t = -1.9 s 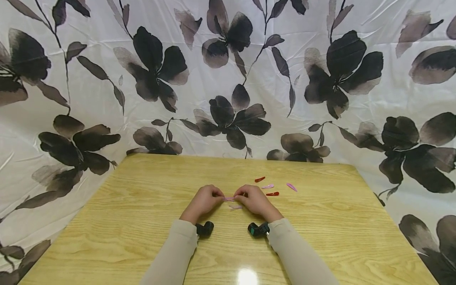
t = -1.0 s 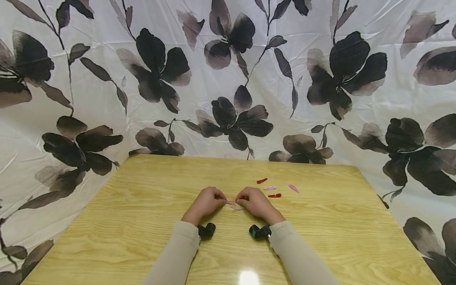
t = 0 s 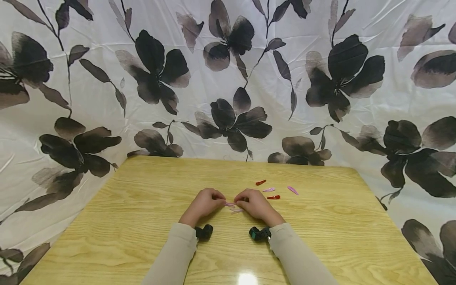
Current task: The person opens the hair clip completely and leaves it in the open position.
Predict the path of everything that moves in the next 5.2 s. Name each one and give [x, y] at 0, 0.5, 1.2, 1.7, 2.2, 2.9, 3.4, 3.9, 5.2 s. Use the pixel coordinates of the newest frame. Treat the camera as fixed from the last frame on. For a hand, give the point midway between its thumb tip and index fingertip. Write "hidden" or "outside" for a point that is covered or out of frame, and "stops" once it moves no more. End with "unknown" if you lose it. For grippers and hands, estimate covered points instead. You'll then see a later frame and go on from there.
left hand: [220, 199] [226, 196] [239, 192] [247, 192] [253, 194] [257, 195] stops
right hand: [229, 201] [233, 197] [246, 191] [253, 189] [261, 190] [267, 192] [270, 194] stops

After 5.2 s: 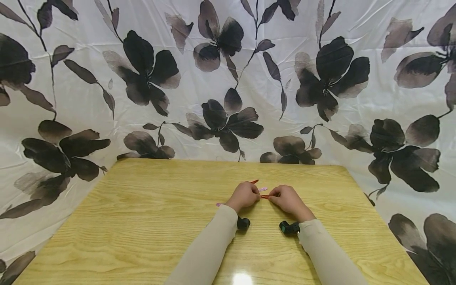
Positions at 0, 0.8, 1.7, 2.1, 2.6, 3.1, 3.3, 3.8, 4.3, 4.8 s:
red hair clip: [265, 196] [264, 192] [258, 190] [252, 192] [245, 194] [238, 198] [236, 199] [233, 201] stops
left hand: [253, 197] [252, 193] [247, 190] [242, 191] [235, 193] [229, 197] [226, 199] [223, 201] stops
right hand: [261, 196] [261, 191] [255, 190] [250, 191] [242, 194] [236, 197] [234, 199] [231, 201] stops

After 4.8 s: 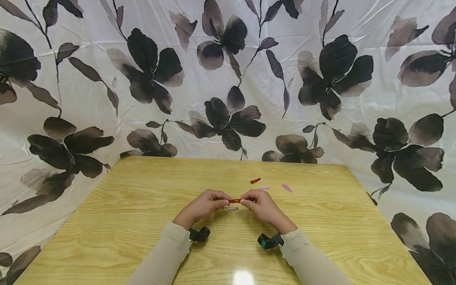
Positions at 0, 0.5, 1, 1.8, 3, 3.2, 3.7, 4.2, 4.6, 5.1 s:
red hair clip: [234, 201] [235, 202] [235, 201] [234, 202] [226, 211] [226, 212] stops
left hand: [225, 200] [225, 201] [225, 200] [223, 201] [214, 209] [214, 209] stops
right hand: [233, 200] [233, 200] [233, 200] [232, 201] [225, 210] stops

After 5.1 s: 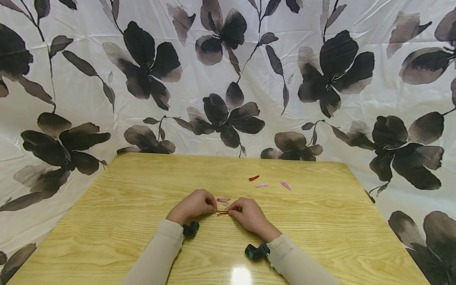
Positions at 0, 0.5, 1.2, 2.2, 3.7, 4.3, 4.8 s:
left hand: [210, 209] [210, 208] [219, 200] [234, 186] [247, 183] stops
right hand: [221, 210] [222, 209] [224, 205] [236, 189] [254, 178] [256, 180] [257, 184]

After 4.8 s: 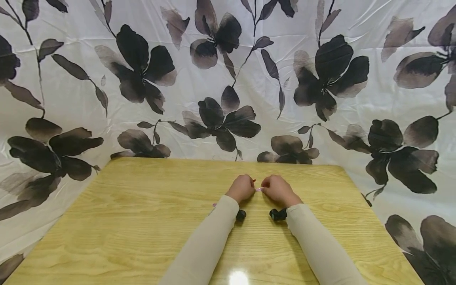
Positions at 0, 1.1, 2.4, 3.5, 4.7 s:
light pink hair clip: [259, 189] [258, 189] [252, 182] [243, 187] [231, 195]
left hand: [246, 189] [245, 189] [241, 184] [234, 187] [220, 194]
right hand: [254, 188] [254, 188] [250, 181] [240, 186] [228, 195]

